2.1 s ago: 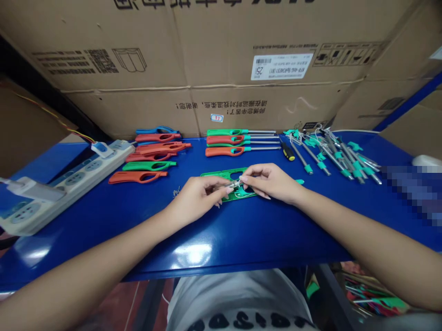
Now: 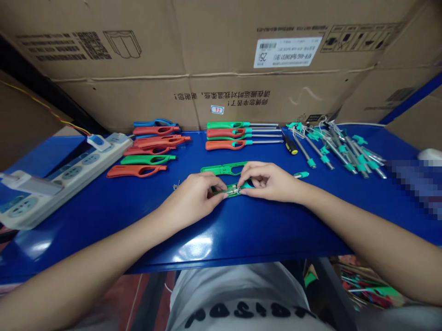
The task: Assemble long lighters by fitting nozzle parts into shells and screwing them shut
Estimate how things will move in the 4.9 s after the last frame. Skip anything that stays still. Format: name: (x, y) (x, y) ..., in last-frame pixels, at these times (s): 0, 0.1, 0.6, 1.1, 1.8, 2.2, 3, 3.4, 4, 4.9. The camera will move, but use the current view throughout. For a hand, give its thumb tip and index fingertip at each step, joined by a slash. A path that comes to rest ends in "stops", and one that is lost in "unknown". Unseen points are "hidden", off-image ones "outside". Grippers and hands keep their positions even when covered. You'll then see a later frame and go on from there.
left hand: (226, 195)/(228, 193) (226, 195)/(228, 193) (224, 195)/(229, 193) (224, 195)/(230, 195) (227, 197)/(223, 198) (227, 196)/(224, 197) (223, 195)/(224, 196) (223, 195)/(223, 193) (236, 208)/(245, 198) (236, 206)/(246, 193)
right hand: (242, 193)/(239, 189) (242, 194)/(239, 189) (242, 194)/(238, 191) (245, 196)/(238, 193) (253, 200)/(239, 194) (252, 201)/(236, 193) (250, 204)/(236, 195) (256, 189)/(251, 186) (256, 187)/(252, 188) (257, 186)/(252, 191)

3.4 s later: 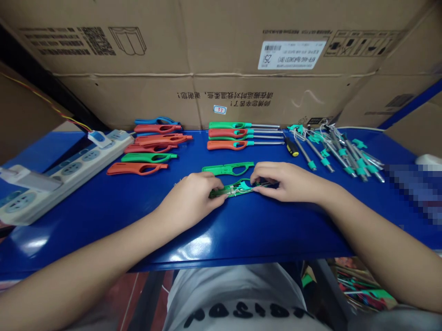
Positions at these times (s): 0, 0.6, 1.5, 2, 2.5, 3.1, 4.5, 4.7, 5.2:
green shell cover half: (226, 169) (226, 169) (226, 169) (226, 169) (227, 170) (242, 170) (240, 186) (240, 185) (239, 178)
left hand: (224, 195)/(224, 193) (237, 208)/(246, 198) (237, 206)/(247, 193) (230, 197)/(246, 193) (232, 195)/(247, 192) (229, 182)/(235, 170) (227, 196)/(229, 188) (222, 194)/(228, 186) (228, 185)/(227, 178)
right hand: (257, 190)/(252, 187) (257, 187)/(253, 189) (258, 187)/(253, 192) (260, 186)/(254, 190) (257, 173)/(247, 173) (256, 166)/(253, 163) (251, 193)/(241, 179) (255, 190)/(245, 179) (253, 184)/(251, 182)

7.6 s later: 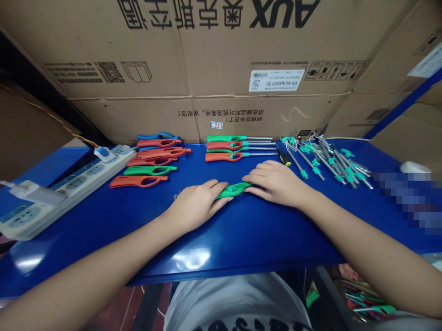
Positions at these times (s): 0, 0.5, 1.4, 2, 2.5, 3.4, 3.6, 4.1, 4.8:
green lighter body with metal nozzle: (233, 191) (226, 185) (228, 192) (229, 195) (235, 194) (244, 197) (247, 199) stops
green shell cover half: (232, 189) (226, 183) (228, 190) (229, 194) (235, 192) (244, 196) (246, 197) stops
teal nozzle collar: hidden (264, 170) (249, 187) (247, 193) (259, 188) (267, 189) (271, 193) hidden hidden
black and yellow screwdriver: (284, 157) (284, 157) (284, 157) (284, 157) (284, 157) (285, 153) (301, 143) (224, 166) (224, 162)
left hand: (231, 200)/(228, 189) (225, 192)/(223, 182) (232, 195)/(225, 209) (234, 200)/(223, 213) (233, 201)/(235, 187) (231, 206)/(237, 195) (231, 208)/(240, 196) stops
right hand: (246, 190)/(243, 182) (261, 175)/(258, 171) (252, 188)/(243, 186) (248, 194)/(245, 193) (257, 190)/(256, 189) (283, 156)/(280, 147) (292, 143)/(290, 141) (224, 160)/(224, 166) (230, 153)/(230, 160)

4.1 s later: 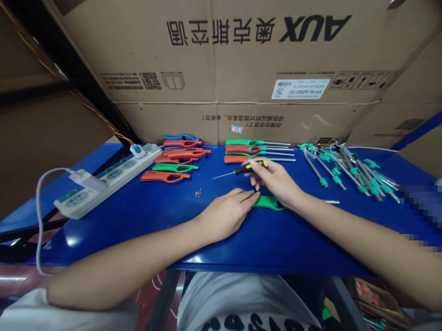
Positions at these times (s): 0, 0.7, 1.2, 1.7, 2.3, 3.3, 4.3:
black and yellow screwdriver: (247, 167) (247, 164) (284, 161) (284, 162) (281, 162) (274, 170) (262, 159)
small metal screw: hidden (210, 177) (242, 181) (245, 186) (247, 188) (258, 218) (250, 198)
left hand: (249, 208)/(261, 196) (249, 209)/(261, 196) (254, 203)/(256, 186) (252, 189)/(250, 189) (252, 191)/(251, 193) (262, 223)/(259, 228) (254, 209)/(258, 197)
right hand: (248, 162)/(245, 168) (253, 156)/(251, 162) (290, 147)/(282, 157) (288, 148)/(283, 158) (286, 145)/(283, 158) (267, 184)/(271, 144) (252, 174)/(259, 139)

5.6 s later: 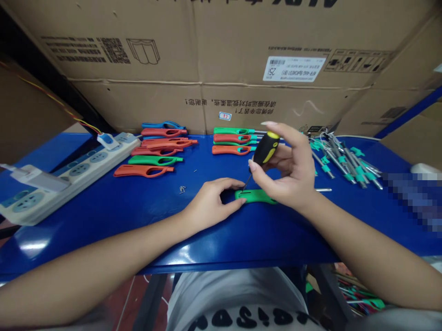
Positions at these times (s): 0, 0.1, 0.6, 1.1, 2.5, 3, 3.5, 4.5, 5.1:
black and yellow screwdriver: (265, 151) (272, 145) (277, 142) (272, 146) (249, 156) (250, 160) (256, 162) (251, 159) (256, 161)
left hand: (244, 199)/(247, 188) (243, 196)/(245, 188) (245, 195)/(248, 196) (246, 199)/(248, 190) (241, 205)/(247, 195) (243, 205)/(249, 196) (244, 206)/(249, 195) (245, 206)/(251, 196) (245, 206)/(252, 193)
right hand: (248, 171)/(266, 127) (253, 166)/(276, 120) (257, 165)/(284, 114) (255, 166)/(276, 121) (241, 176)/(244, 136) (239, 171)/(233, 144) (240, 167)/(241, 142) (256, 157)/(240, 135) (248, 167)/(239, 138)

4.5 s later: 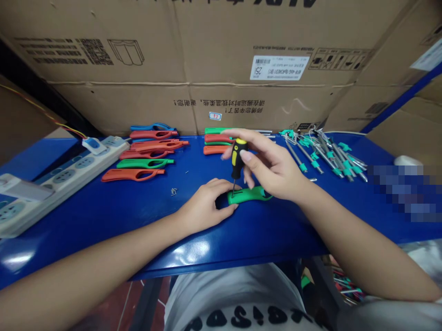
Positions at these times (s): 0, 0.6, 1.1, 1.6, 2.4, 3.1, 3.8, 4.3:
black and yellow screwdriver: (238, 159) (243, 161) (238, 159) (243, 161) (247, 161) (242, 162) stops
right hand: (242, 156)/(225, 135) (234, 167)/(225, 138) (248, 150)/(224, 136) (239, 163)/(230, 140) (247, 158)/(233, 142) (250, 154)/(228, 139) (241, 162)/(230, 149) (238, 163)/(229, 150)

